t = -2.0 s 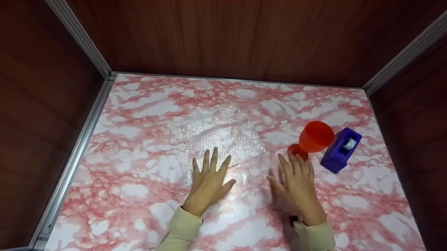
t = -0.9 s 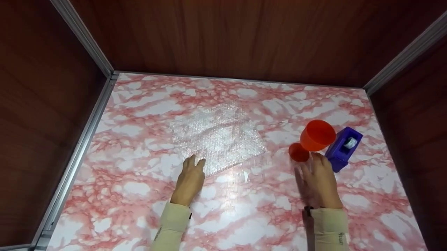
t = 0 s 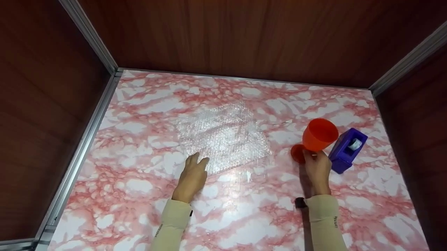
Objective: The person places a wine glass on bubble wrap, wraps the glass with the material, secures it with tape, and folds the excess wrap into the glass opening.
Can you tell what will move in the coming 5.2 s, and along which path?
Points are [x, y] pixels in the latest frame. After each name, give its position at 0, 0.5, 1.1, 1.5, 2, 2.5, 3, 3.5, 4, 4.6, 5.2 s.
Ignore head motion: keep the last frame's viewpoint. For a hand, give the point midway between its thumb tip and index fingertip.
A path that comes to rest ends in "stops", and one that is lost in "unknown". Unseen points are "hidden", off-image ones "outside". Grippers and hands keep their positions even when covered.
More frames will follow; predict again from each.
orange plastic wine glass: [314, 141] [317, 143] [318, 152] [312, 153] [285, 149] [246, 148] [230, 154] stops
clear bubble wrap sheet: [223, 138] [234, 143] [256, 158] [259, 161] stops
left hand: [211, 162] [216, 165] [234, 176] [237, 178] [232, 174] [220, 170] [219, 168] [221, 155] [226, 142] [228, 142] [233, 144]
right hand: [309, 147] [311, 152] [312, 161] [307, 162] [281, 163] [245, 165] [232, 170] [231, 171] [232, 170] [235, 162] [243, 152]

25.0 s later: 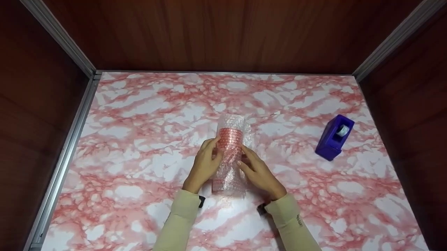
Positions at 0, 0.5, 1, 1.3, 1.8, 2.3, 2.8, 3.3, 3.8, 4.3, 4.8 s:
left hand: [225, 140] [227, 141] [228, 141] [230, 141] [230, 141] [230, 142] [234, 144] [237, 144] stops
right hand: [242, 151] [244, 150] [244, 150] [246, 150] [246, 147] [247, 147] [249, 147] [250, 147] [250, 148] [252, 146] [254, 144]

